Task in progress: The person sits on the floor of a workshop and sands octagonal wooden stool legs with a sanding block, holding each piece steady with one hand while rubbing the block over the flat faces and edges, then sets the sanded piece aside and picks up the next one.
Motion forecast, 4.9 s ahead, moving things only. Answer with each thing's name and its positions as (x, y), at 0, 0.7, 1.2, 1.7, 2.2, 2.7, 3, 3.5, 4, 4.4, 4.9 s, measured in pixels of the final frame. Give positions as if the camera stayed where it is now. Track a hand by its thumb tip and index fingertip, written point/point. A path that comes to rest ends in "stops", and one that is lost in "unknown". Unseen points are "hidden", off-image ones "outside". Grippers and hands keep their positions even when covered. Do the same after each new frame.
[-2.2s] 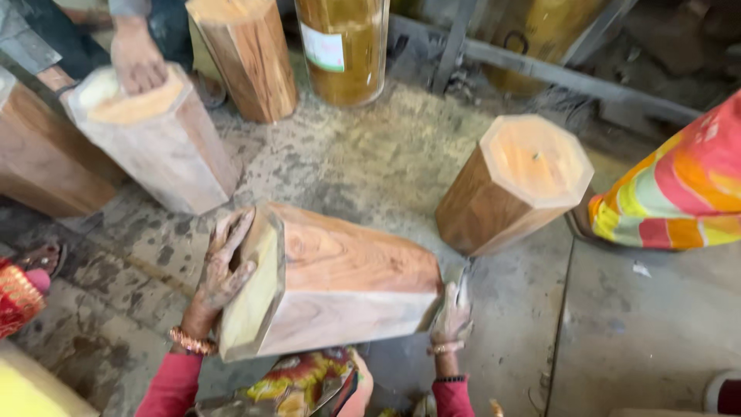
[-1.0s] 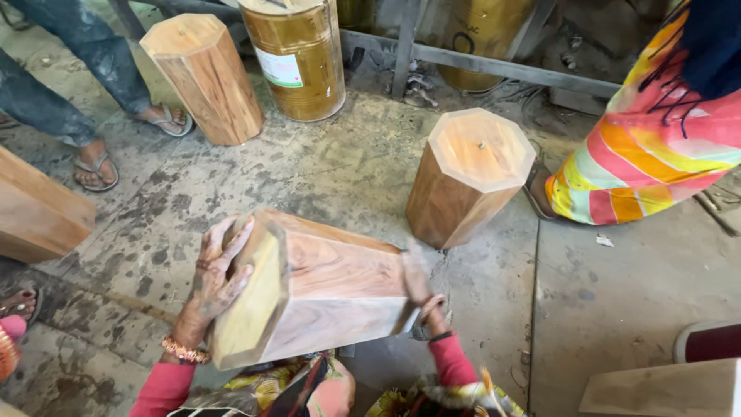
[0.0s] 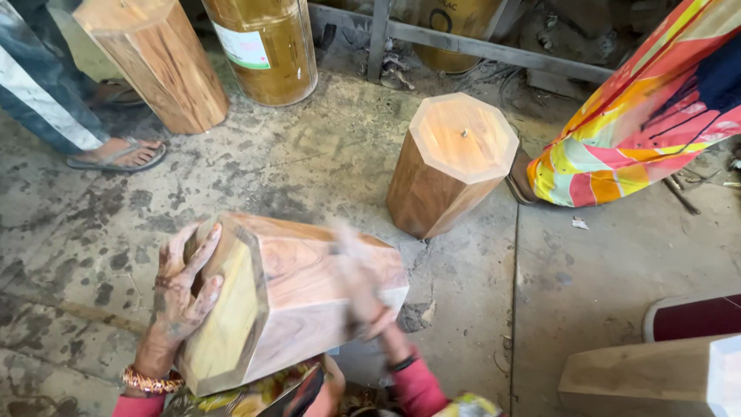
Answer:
dark sanding block: (345, 259) (388, 252) (311, 259) (246, 285) (231, 279) (406, 262) (412, 266) (392, 254) (340, 260) (294, 250) (382, 261)
left hand: (221, 278)/(213, 230) (221, 278)/(214, 231) (197, 289)/(192, 244) (190, 287)/(185, 248) (207, 272)/(208, 236) (211, 289)/(173, 243) (229, 292)/(188, 242) (247, 295)/(219, 224) (233, 302)/(209, 233) (222, 279)/(197, 221) (213, 283)/(194, 224)
right hand: (345, 264)/(346, 234) (375, 233)/(381, 212) (311, 269)/(314, 232) (264, 318)/(251, 268) (262, 309)/(250, 266) (393, 253)/(391, 238) (400, 256)/(403, 236) (384, 248)/(394, 230) (327, 263)/(338, 223) (293, 269)/(287, 228) (373, 242)/(378, 222)

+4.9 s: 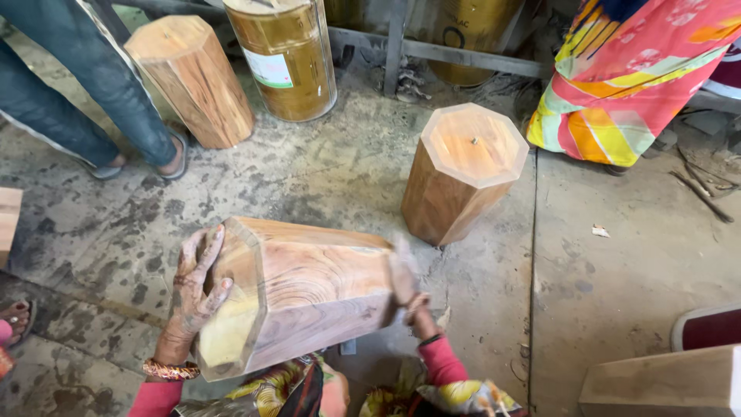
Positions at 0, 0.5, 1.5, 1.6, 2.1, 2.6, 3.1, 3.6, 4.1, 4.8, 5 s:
octagonal wooden stool leg: (296, 292) (298, 300) (310, 294) (310, 294) (306, 282) (307, 300) (309, 329) (312, 314) (312, 309) (307, 321) (293, 327)
dark sanding block: (396, 266) (404, 268) (271, 276) (313, 247) (296, 244) (385, 259) (407, 272) (341, 256) (276, 272) (268, 290) (396, 281)
left hand: (237, 280)/(221, 226) (229, 291)/(214, 236) (254, 279)/(242, 231) (260, 285)/(249, 235) (266, 264)/(252, 217) (258, 292)/(253, 238) (253, 332)/(262, 271) (265, 318)/(262, 250) (269, 300)/(263, 239) (236, 316)/(236, 257) (212, 318)/(211, 261)
right hand: (387, 248)/(393, 229) (397, 248)/(407, 226) (279, 297)/(283, 242) (314, 275)/(319, 226) (301, 264)/(295, 213) (373, 247)/(373, 225) (398, 252)/(398, 237) (350, 282)/(350, 246) (298, 298)/(291, 247) (279, 322)/(281, 265) (385, 269)/(394, 244)

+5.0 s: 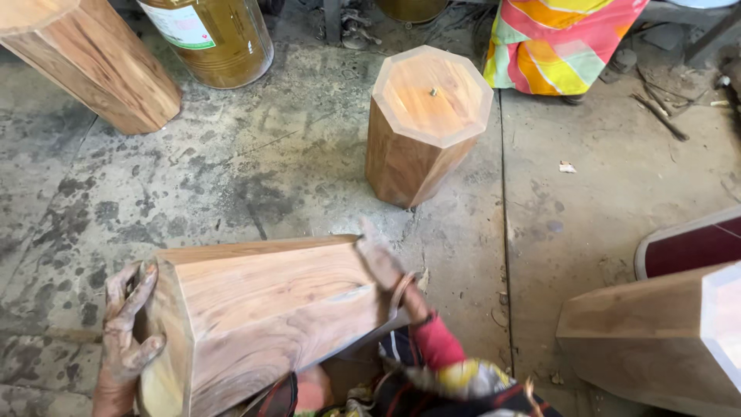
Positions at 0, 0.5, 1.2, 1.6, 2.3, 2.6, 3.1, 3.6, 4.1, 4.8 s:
octagonal wooden stool leg: (264, 322) (268, 319) (269, 325) (270, 322) (280, 315) (268, 313) (269, 313) (274, 316) (273, 311) (273, 317)
dark sanding block: (368, 250) (282, 270) (337, 258) (230, 315) (169, 323) (375, 236) (327, 247) (200, 264) (287, 238) (231, 288)
left hand: (168, 334)/(154, 270) (173, 339)/(156, 274) (174, 340)/(162, 274) (185, 341)/(168, 274) (174, 335)/(165, 278) (180, 341)/(171, 272) (192, 333)/(175, 270) (210, 325)/(187, 267) (198, 325)/(185, 262) (200, 327)/(186, 264)
right hand: (355, 240)/(361, 211) (288, 294)/(282, 245) (327, 266)/(333, 224) (240, 340)/(224, 287) (206, 329)/(182, 273) (367, 241)/(368, 209) (318, 258)/(314, 220) (230, 291)/(210, 238) (291, 269)/(285, 226) (259, 326)/(242, 280)

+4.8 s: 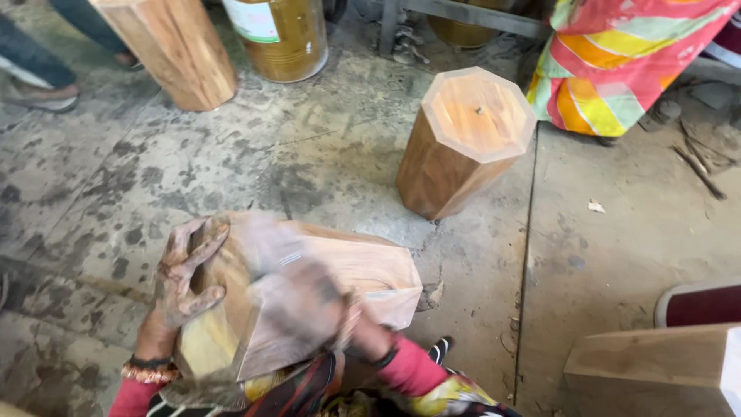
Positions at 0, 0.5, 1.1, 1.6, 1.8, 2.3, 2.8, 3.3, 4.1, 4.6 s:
octagonal wooden stool leg: (294, 297) (285, 298) (283, 296) (286, 285) (288, 277) (286, 276) (290, 273) (290, 258) (285, 274) (295, 258)
dark sanding block: (262, 262) (369, 248) (393, 263) (411, 254) (364, 246) (411, 261) (370, 255) (233, 279) (368, 244) (212, 323)
left hand: (228, 292)/(225, 232) (200, 292)/(198, 234) (210, 286)/(205, 232) (205, 274)/(202, 225) (209, 252)/(204, 211) (205, 256)/(198, 213) (208, 253)/(195, 213) (202, 243)/(188, 216) (198, 255)/(183, 225) (215, 242)/(200, 212)
right hand: (281, 302)/(272, 256) (360, 250)/(360, 234) (382, 242)/(378, 238) (410, 240)/(423, 219) (350, 256)/(350, 261) (401, 243)/(414, 221) (359, 257)/(374, 228) (240, 284)/(258, 228) (347, 260)/(363, 228) (219, 330)/(239, 268)

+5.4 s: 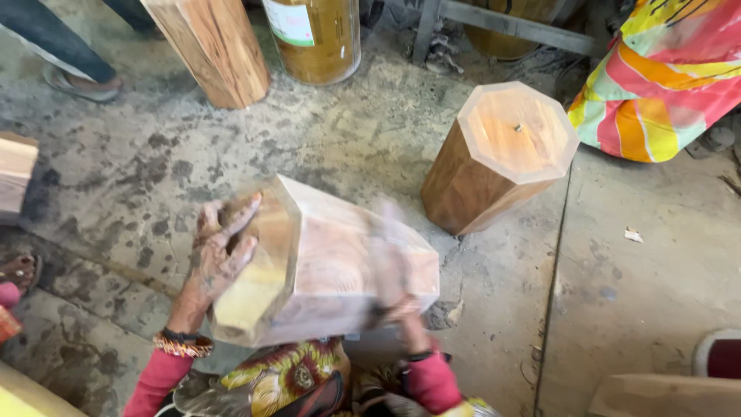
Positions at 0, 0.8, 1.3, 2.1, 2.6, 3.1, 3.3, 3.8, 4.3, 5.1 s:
octagonal wooden stool leg: (322, 264) (320, 266) (321, 274) (309, 309) (307, 296) (307, 288) (307, 288) (301, 299) stops
dark sanding block: (380, 241) (440, 285) (371, 272) (438, 276) (396, 269) (425, 289) (390, 258) (421, 271) (377, 261) (424, 269)
left hand: (257, 245)/(255, 201) (258, 240)/(262, 198) (262, 248)/(268, 205) (210, 281)/(184, 234) (255, 281)/(235, 208) (243, 265)/(239, 202) (243, 269)/(234, 206) (229, 289)/(232, 228) (249, 288)/(251, 229) (243, 284)/(246, 225)
right hand: (380, 247)/(380, 225) (429, 269)/(445, 246) (373, 280)/(384, 246) (424, 269)/(431, 246) (370, 278)/(397, 236) (418, 272)/(431, 245) (384, 256)/(383, 227) (412, 257)/(426, 226) (367, 273)/(379, 234) (412, 248)/(423, 222)

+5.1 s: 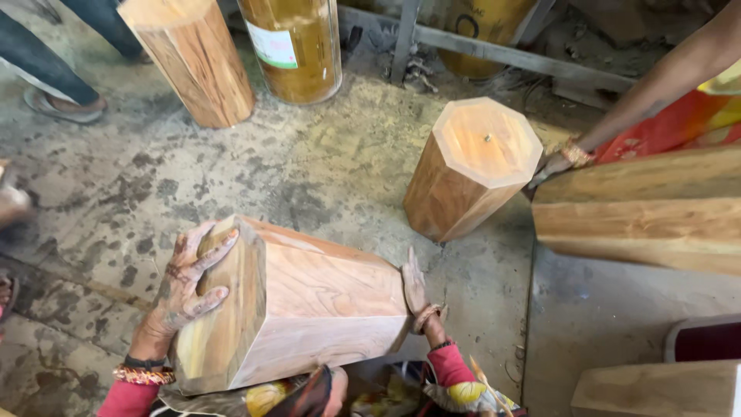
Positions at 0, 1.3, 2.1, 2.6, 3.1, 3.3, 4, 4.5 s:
dark sanding block: (408, 276) (403, 272) (387, 288) (406, 288) (322, 263) (407, 284) (403, 275) (388, 269)
left hand: (231, 294)/(233, 236) (236, 290)/(240, 236) (244, 282)/(245, 228) (235, 290)/(238, 235) (251, 287)/(254, 236) (240, 283)/(242, 231) (215, 293)/(219, 239) (225, 295)/(230, 243)
right hand: (395, 255)/(405, 231) (403, 246)/(408, 224) (376, 275)/(387, 243) (397, 277)/(406, 251) (325, 280)/(334, 237) (399, 268)/(410, 244) (392, 261)/(400, 236) (377, 267)/(384, 237)

